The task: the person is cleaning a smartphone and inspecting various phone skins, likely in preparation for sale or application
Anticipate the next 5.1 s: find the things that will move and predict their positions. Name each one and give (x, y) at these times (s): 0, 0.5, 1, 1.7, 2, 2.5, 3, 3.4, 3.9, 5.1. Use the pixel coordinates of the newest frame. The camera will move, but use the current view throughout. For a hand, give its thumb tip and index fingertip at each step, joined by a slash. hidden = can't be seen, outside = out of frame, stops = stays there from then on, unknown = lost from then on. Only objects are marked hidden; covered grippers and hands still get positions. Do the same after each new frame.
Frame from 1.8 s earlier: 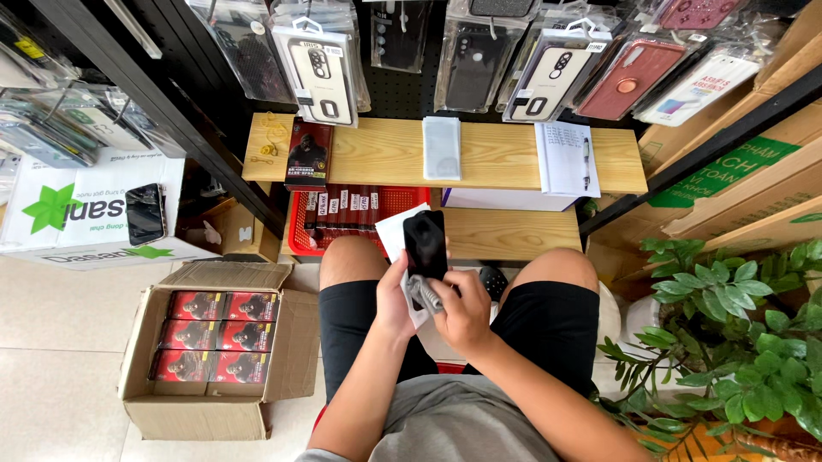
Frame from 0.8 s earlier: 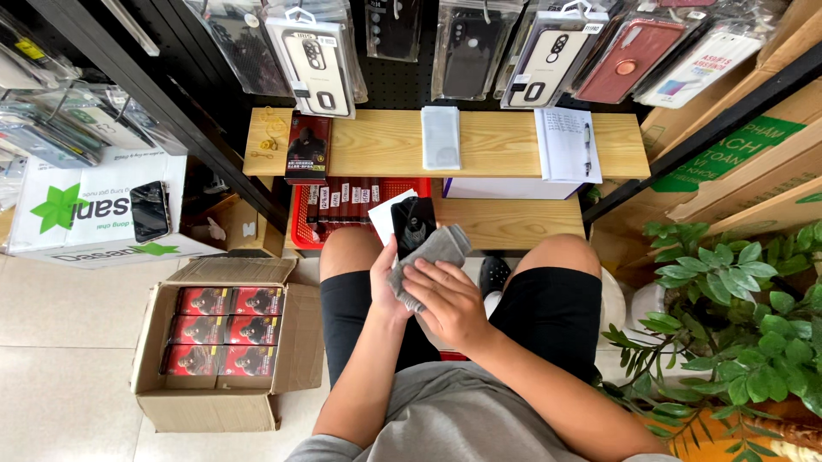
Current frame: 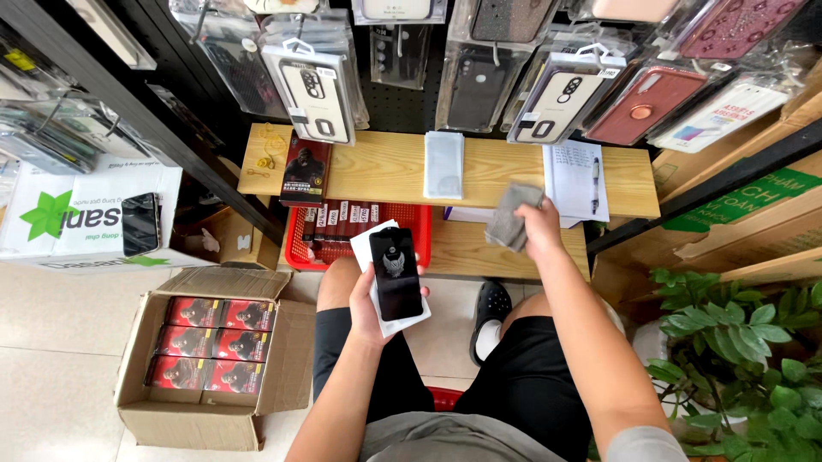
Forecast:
black glass screen protector: (396, 273) (403, 259) (457, 220) (423, 214) (419, 212) (435, 221) (458, 239) (487, 221) (472, 231) (496, 216)
single white sleeve: (387, 278) (391, 264) (438, 207) (410, 218) (407, 215) (423, 223) (443, 240) (431, 223) (425, 218) (436, 238)
gray cleaning cloth: (514, 216) (487, 199) (481, 189) (484, 182) (499, 177) (503, 165) stops
left hand: (369, 255)/(409, 251) (381, 239)/(418, 240) (452, 201)/(451, 201) (401, 198)/(432, 192) (396, 196)/(433, 188) (412, 194)/(458, 201) (447, 212)/(480, 230) (430, 205)/(437, 221) (423, 210)/(423, 213) (440, 225)/(441, 221)
right hand: (512, 213)/(525, 196) (492, 192)/(499, 174) (477, 178)/(489, 180) (487, 162)/(490, 167) (500, 180)/(529, 151) (478, 190)/(480, 180) (487, 229)/(452, 195) (526, 210)/(485, 179) (486, 226)/(464, 193) (531, 182)/(487, 171)

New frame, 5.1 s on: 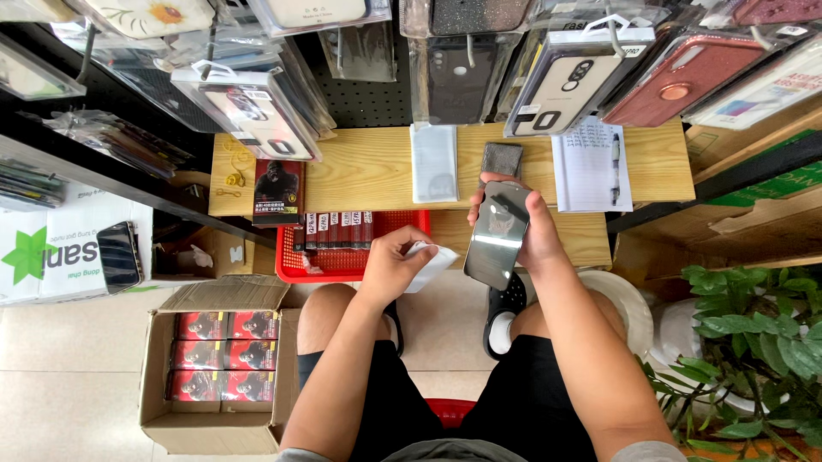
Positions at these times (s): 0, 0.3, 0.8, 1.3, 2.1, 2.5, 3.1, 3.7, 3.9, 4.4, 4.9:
black glass screen protector: (497, 235) (497, 222) (486, 233) (492, 229) (499, 227) (507, 243) (480, 262) (501, 236) (511, 226) (498, 233) (482, 228)
single white sleeve: (430, 266) (433, 269) (429, 289) (431, 291) (446, 289) (435, 277) (437, 275) (438, 275) (447, 274) (452, 297) (470, 296)
left hand: (434, 249)/(434, 245) (439, 255)/(438, 250) (445, 269)/(445, 262) (448, 273)/(445, 264) (461, 268)/(457, 260) (444, 251)/(445, 243) (445, 257)/(439, 236) (442, 254)/(439, 255) (455, 267)/(450, 267) (466, 288)/(464, 283) (481, 279)/(483, 272)
right hand: (537, 195)/(484, 178) (543, 191)/(495, 165) (525, 205)/(470, 182) (532, 198)/(476, 178) (535, 193)/(478, 177) (519, 201)/(472, 196) (461, 241)/(448, 219) (522, 195)/(481, 184) (551, 188)/(498, 173) (530, 195)/(476, 187) (514, 189)/(467, 174)

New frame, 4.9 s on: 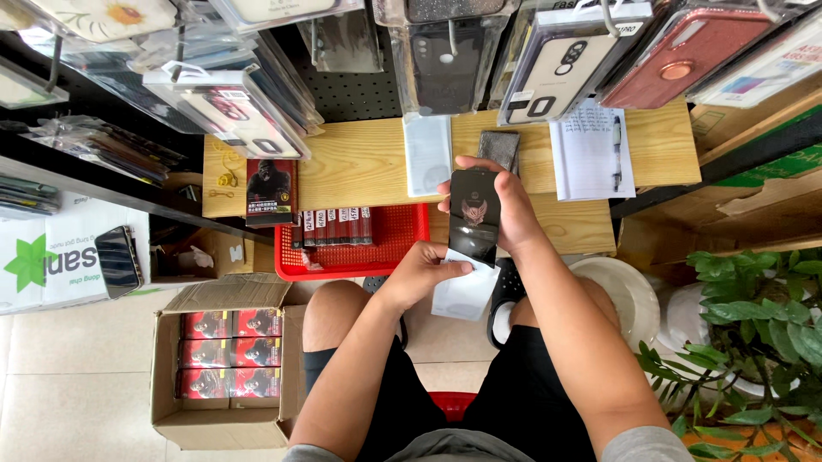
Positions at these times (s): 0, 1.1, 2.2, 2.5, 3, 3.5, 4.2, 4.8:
single white sleeve: (465, 287) (432, 272) (438, 248) (434, 249) (435, 248) (427, 199) (426, 169) hidden
stack of white sleeved screen protectors: (428, 155) (428, 155) (428, 155) (428, 155) (428, 155) (428, 155) (424, 162) (440, 191)
left hand: (475, 270)/(478, 263) (432, 230)/(434, 233) (442, 239)/(437, 230) (441, 237)/(437, 229) (444, 239)/(441, 227) (422, 173)/(413, 164) (423, 176)/(402, 155) (456, 216)/(407, 174)
right hand: (505, 177)/(458, 163) (438, 238)/(428, 227) (452, 228)/(447, 224) (446, 231)/(445, 229) (445, 237)/(445, 231) (436, 226)/(437, 220) (431, 187)/(445, 169) (447, 198)/(449, 194)

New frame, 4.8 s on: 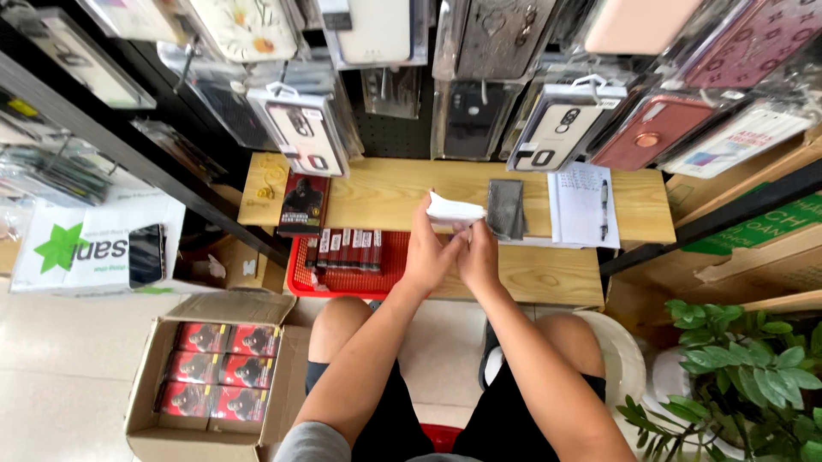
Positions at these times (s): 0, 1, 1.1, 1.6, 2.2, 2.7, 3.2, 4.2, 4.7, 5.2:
stack of white sleeved screen protectors: (455, 212) (432, 233) (430, 239) (437, 215) (445, 223) (442, 230) (439, 230) (441, 201) (466, 226) (374, 423)
red and black screen protector box: (303, 204) (303, 204) (303, 204) (303, 204) (303, 204) (303, 204) (303, 204) (303, 204) (305, 199) (344, 338)
left hand: (466, 234)/(428, 194) (431, 235)/(439, 218) (430, 246)/(433, 228) (432, 236)/(434, 224) (443, 243)/(439, 231) (447, 245)/(440, 233) (440, 237)/(435, 227) (444, 218)/(436, 195) (327, 223)/(281, 200) (362, 378)/(313, 338)
right hand: (457, 224)/(460, 220) (444, 250)/(449, 253) (444, 255)/(461, 258) (459, 232)/(460, 238) (480, 240)/(479, 233) (460, 249)/(465, 241) (458, 249)/(465, 236) (448, 219)/(454, 206) (471, 232)/(479, 223) (413, 333)/(404, 301)

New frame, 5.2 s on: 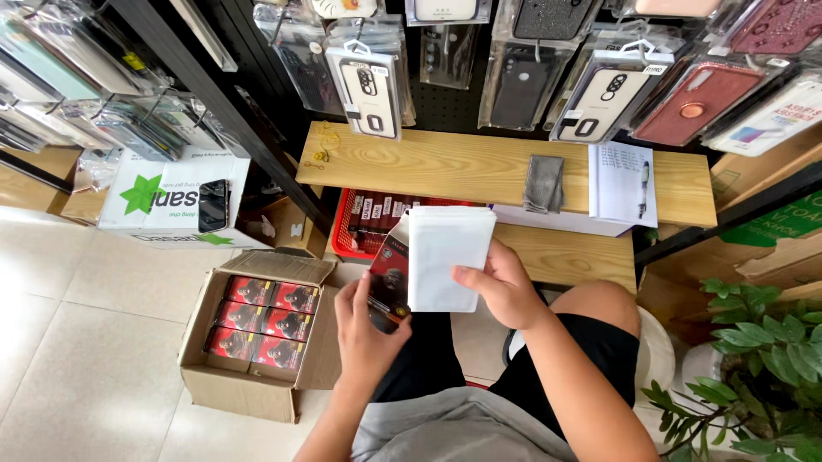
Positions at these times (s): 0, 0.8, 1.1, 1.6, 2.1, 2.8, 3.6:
stack of white sleeved screen protectors: (448, 258) (473, 319) (502, 311) (471, 295) (428, 307) hidden hidden
red and black screen protector box: (390, 277) (388, 342) (401, 343) (405, 348) (412, 343) (426, 331) (432, 313)
left hand: (402, 318)/(364, 275) (401, 327)/(392, 324) (385, 323)/(409, 322) (398, 325)/(412, 295) (396, 318)/(409, 287) (404, 330)/(382, 282) (419, 343)/(421, 328)
right hand: (456, 270)/(448, 243) (476, 326)/(489, 325) (509, 326)/(508, 304) (475, 308)/(472, 282) (460, 318)/(467, 291) (450, 329)/(470, 294) (465, 320)/(450, 312)

